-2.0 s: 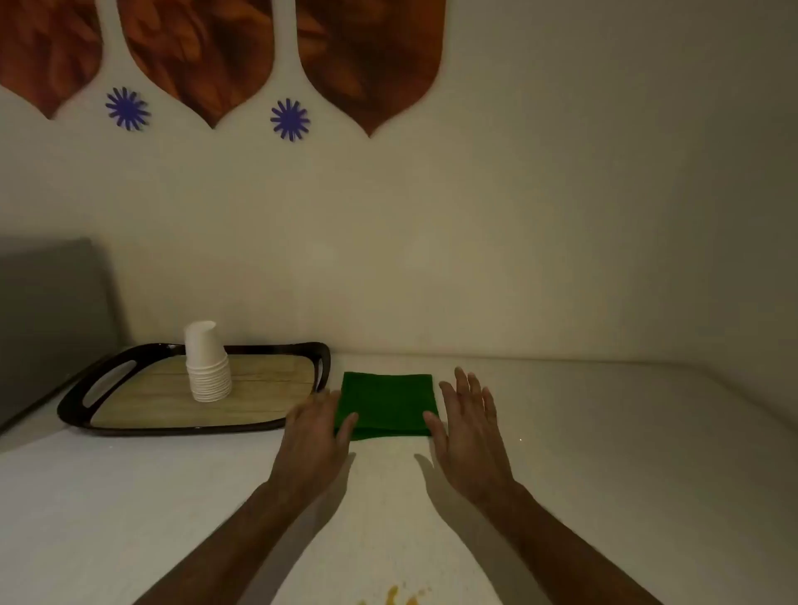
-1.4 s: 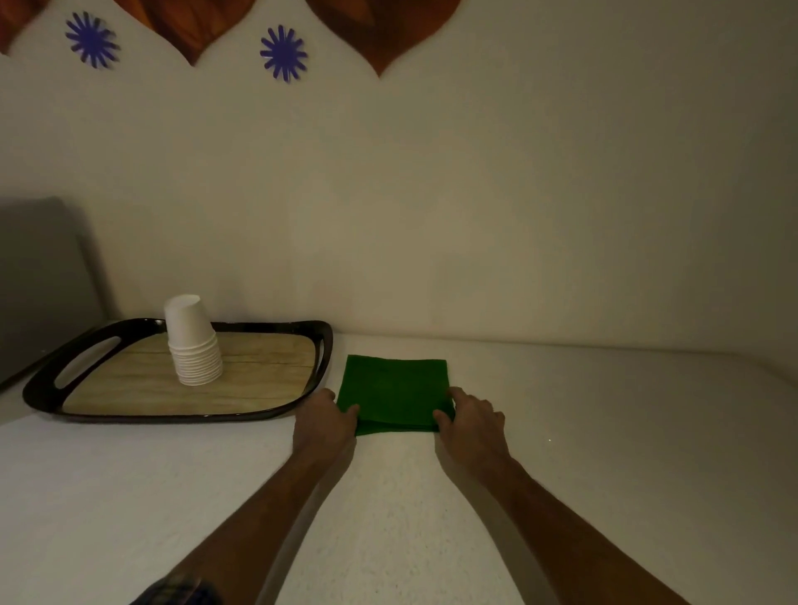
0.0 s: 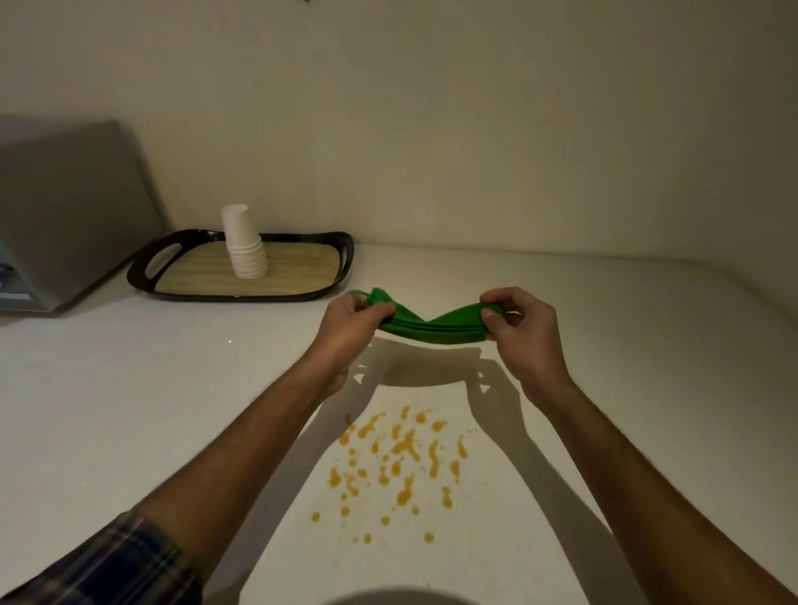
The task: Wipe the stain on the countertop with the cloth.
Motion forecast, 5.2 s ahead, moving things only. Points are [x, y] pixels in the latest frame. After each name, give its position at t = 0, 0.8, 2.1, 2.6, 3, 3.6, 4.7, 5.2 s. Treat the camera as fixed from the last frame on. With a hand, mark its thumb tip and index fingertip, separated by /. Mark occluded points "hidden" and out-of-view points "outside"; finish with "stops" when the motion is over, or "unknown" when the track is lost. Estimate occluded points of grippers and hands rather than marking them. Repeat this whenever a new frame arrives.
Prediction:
green folded cloth: [433, 324] [445, 499] [323, 458] [508, 528] [309, 484] [569, 518] [596, 522] [375, 468]
left hand: [390, 303]/[388, 306] [343, 505]/[325, 508] [248, 484]/[241, 438] [252, 497]/[245, 448] [257, 475]/[250, 427] [309, 470]/[297, 423] [332, 462]/[319, 419] [328, 432]/[311, 393]
right hand: [487, 314]/[479, 301] [509, 496]/[516, 458] [274, 459]/[303, 418] [464, 517]/[484, 466] [260, 488]/[283, 439] [522, 498]/[541, 459] [548, 502]/[564, 462] [323, 467]/[345, 425]

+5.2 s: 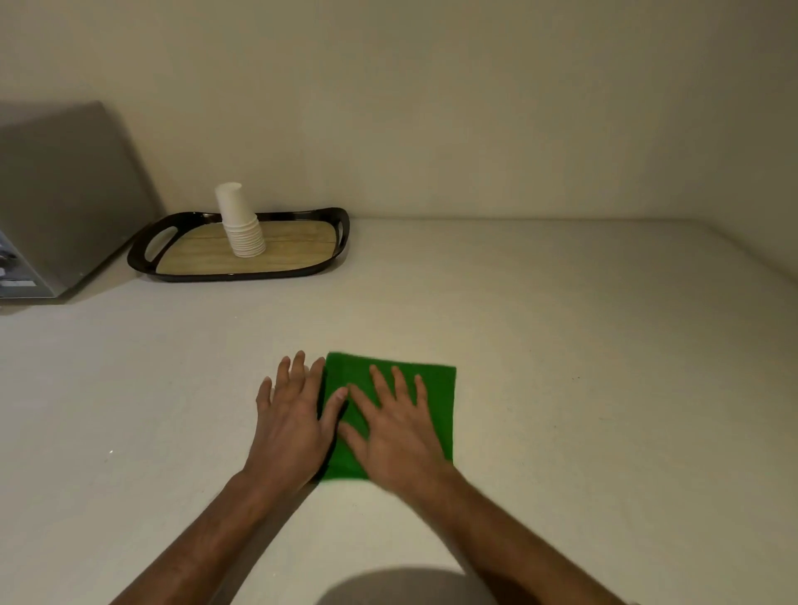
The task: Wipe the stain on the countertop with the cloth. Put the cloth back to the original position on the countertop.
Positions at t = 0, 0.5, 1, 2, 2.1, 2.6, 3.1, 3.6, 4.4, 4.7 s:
green folded cloth: [385, 420] [602, 416] [416, 434] [395, 357] [387, 329] [536, 334] [389, 508] [477, 431] [417, 466] [416, 467]
left hand: [339, 389]/[320, 357] [356, 401]/[338, 369] [338, 388]/[323, 361] [340, 383]/[320, 349] [340, 382]/[321, 348] [341, 385]/[325, 357] [327, 378]/[313, 349] [303, 428]/[294, 396] [383, 398]/[363, 379] [377, 397]/[368, 394]
right hand: [336, 422]/[353, 385] [560, 396]/[580, 375] [372, 433]/[388, 392] [354, 354]/[372, 330] [349, 326]/[368, 308] [502, 319]/[525, 308] [329, 511]/[352, 464] [435, 425]/[455, 390] [485, 432]/[486, 398] [478, 431]/[482, 415]

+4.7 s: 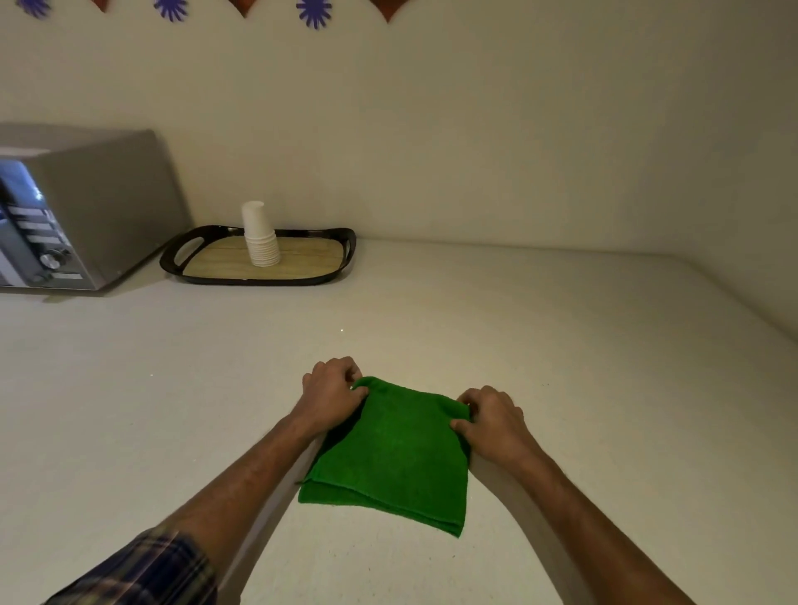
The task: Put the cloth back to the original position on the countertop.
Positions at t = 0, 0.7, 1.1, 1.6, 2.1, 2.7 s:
green folded cloth: [395, 450] [394, 444] [403, 342] [398, 261] [398, 256] [395, 264]
left hand: [366, 387]/[358, 384] [353, 387]/[353, 387] [350, 298]/[348, 295] [360, 232]/[355, 222] [371, 236]/[365, 219] [382, 267]/[381, 255]
right hand: [452, 421]/[457, 409] [455, 414]/[456, 416] [454, 314]/[453, 307] [439, 244]/[439, 239] [434, 240]/[433, 235] [412, 270]/[411, 266]

